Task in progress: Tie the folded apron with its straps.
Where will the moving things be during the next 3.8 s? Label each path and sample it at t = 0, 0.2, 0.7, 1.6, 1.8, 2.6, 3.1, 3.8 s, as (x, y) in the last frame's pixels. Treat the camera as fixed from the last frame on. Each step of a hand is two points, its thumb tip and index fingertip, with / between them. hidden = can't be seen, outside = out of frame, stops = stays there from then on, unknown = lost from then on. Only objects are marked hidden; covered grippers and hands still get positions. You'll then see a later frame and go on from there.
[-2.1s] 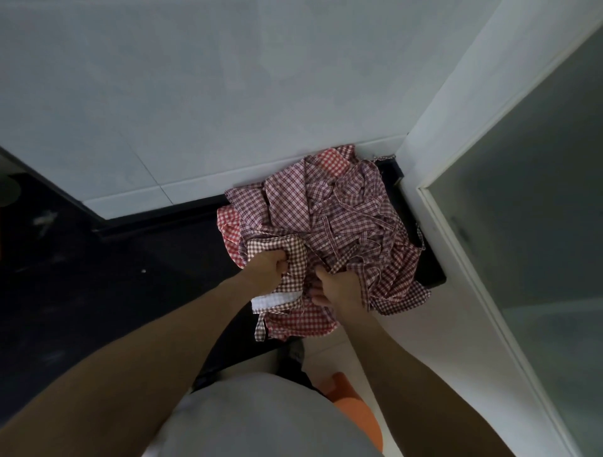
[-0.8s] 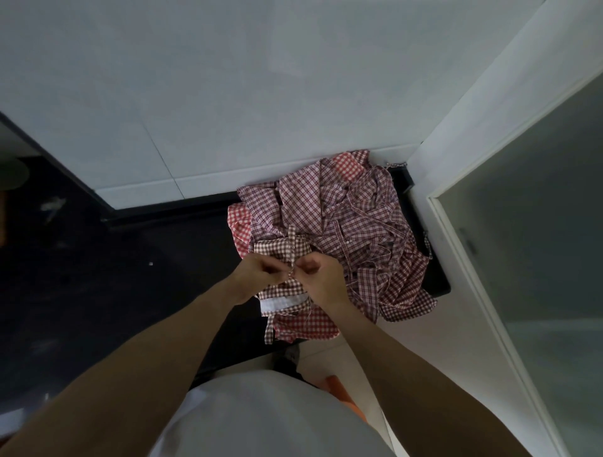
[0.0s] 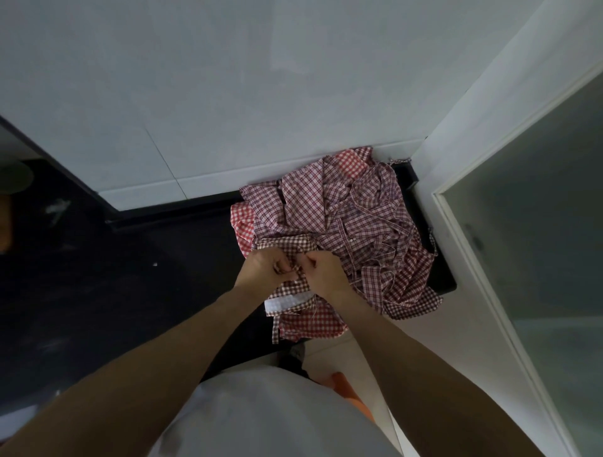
folded brown-and-white checkered apron: (289, 276) (289, 277) (287, 276) (287, 277) (286, 276) (293, 268) (297, 240) (320, 260)
left hand: (292, 277)/(287, 270) (282, 279)/(288, 277) (289, 276)/(285, 275) (292, 275)/(279, 272) (291, 273)/(279, 272) (277, 279)/(267, 280) (278, 223)/(274, 222) (313, 219)/(317, 231)
right hand: (299, 255)/(312, 273) (295, 256)/(311, 274) (291, 258)/(301, 275) (303, 276)/(313, 288) (306, 260)/(318, 281) (339, 239)/(331, 250) (339, 199)/(332, 218) (331, 208)/(318, 218)

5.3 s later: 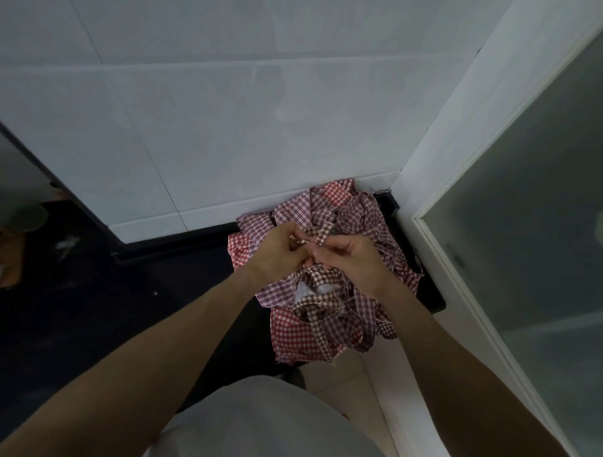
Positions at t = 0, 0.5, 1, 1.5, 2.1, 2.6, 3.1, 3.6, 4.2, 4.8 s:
folded brown-and-white checkered apron: (319, 281) (312, 284) (319, 281) (318, 282) (302, 271) (293, 268) (293, 249) (295, 251) (286, 266) (281, 270)
left hand: (313, 246)/(306, 246) (314, 246)/(305, 248) (312, 238)/(309, 233) (322, 240)/(315, 231) (300, 235)/(303, 227) (297, 233)/(290, 250) (293, 231)/(289, 247) (297, 229)/(291, 250) (280, 238)/(271, 244) (270, 228)/(272, 232)
right hand: (317, 249)/(312, 253) (322, 226)/(319, 240) (327, 221)/(327, 240) (318, 219)/(314, 229) (301, 213)/(297, 219) (300, 246)/(301, 226) (303, 238)/(303, 227) (304, 241)/(308, 243) (295, 266)/(301, 272) (288, 266)/(293, 271)

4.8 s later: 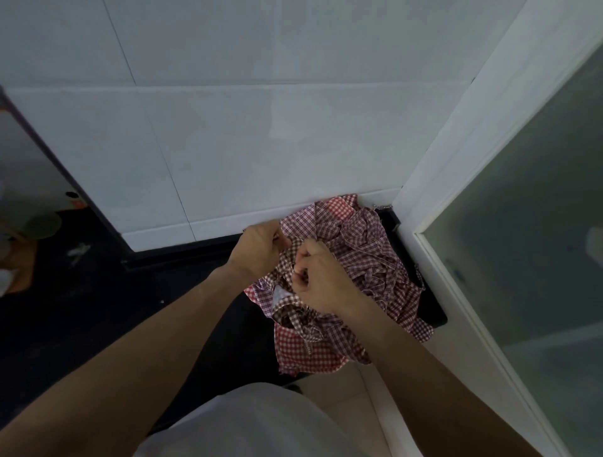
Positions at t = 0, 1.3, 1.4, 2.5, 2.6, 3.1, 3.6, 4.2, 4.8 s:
folded brown-and-white checkered apron: (287, 279) (284, 159) (288, 155) (254, 210) (254, 211) (267, 223) (283, 248) (279, 217) (279, 196)
left hand: (277, 238)/(279, 242) (276, 91)/(262, 107) (269, 79)/(258, 98) (258, 192)/(257, 210) (264, 198)/(258, 208) (275, 228)/(245, 205) (285, 250)/(292, 223) (253, 207)/(263, 222) unknown
right hand: (294, 276)/(299, 280) (311, 149)/(306, 150) (304, 133)/(298, 147) (287, 248)/(295, 249) (289, 236)/(300, 254) (312, 236)/(307, 245) (328, 208)/(312, 210) (331, 201)/(319, 176) (301, 222)/(306, 171)

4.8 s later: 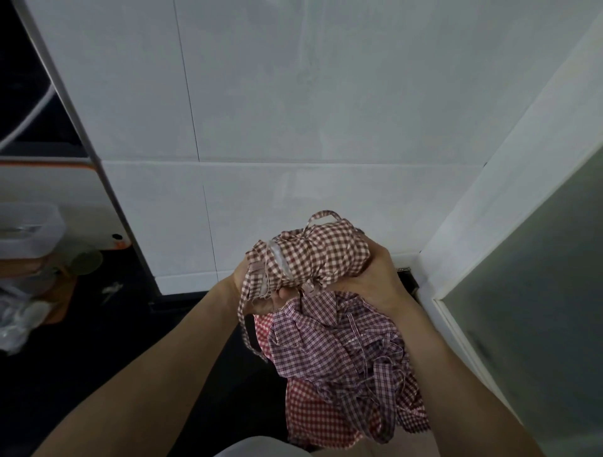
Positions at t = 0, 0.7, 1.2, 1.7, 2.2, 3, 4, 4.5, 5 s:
folded brown-and-white checkered apron: (307, 258) (318, 294) (275, 358) (243, 383) (241, 381) (243, 391) (245, 391) (244, 383) (254, 371)
right hand: (326, 284)/(333, 237) (329, 292)/(336, 287) (276, 355)/(291, 342) (242, 373)/(261, 381) (272, 367)/(281, 380) (268, 371)/(260, 365) (256, 371)/(255, 368) (254, 359)/(255, 368) (265, 357)/(265, 344)

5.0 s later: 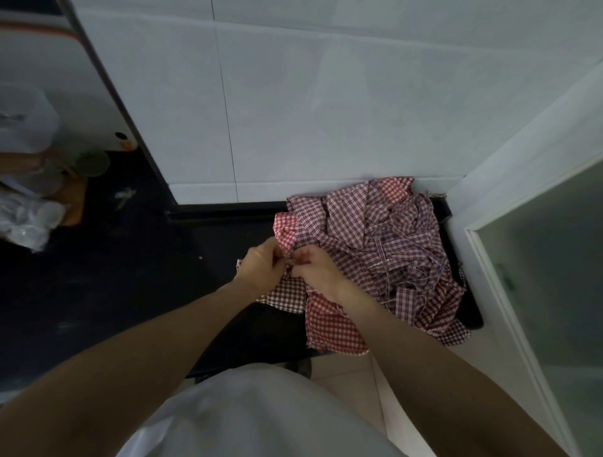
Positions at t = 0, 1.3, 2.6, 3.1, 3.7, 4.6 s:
folded brown-and-white checkered apron: (278, 286) (273, 296) (294, 270) (303, 274) (275, 313) (273, 311)
left hand: (283, 259)/(280, 258) (254, 287)/(247, 289) (275, 239)/(279, 246) (298, 252)/(299, 255) (290, 292)/(288, 294) (290, 298)/(278, 295)
right hand: (289, 274)/(289, 262) (304, 294)/(304, 303) (328, 248)/(323, 261) (325, 246)/(324, 264) (299, 297)/(290, 290) (292, 295)/(284, 303)

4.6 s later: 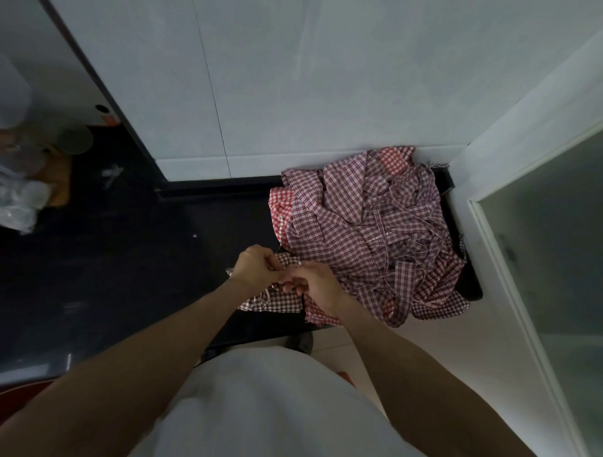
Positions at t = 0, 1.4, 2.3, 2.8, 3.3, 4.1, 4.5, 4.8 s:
folded brown-and-white checkered apron: (270, 287) (272, 293) (261, 284) (261, 284) (263, 285) (257, 285) (254, 284) (253, 283)
left hand: (287, 274)/(275, 271) (279, 271)/(281, 267) (274, 260)/(272, 270) (270, 256)/(260, 271) (270, 250)/(261, 255) (254, 238)/(247, 244) (245, 236)/(241, 244) (244, 235)/(241, 242)
right hand: (289, 271)/(281, 279) (282, 256)/(282, 267) (273, 274)/(278, 266) (274, 272)/(277, 269) (274, 274)/(280, 275) (268, 274)/(276, 274) (264, 270)/(275, 275) (263, 269)/(274, 275)

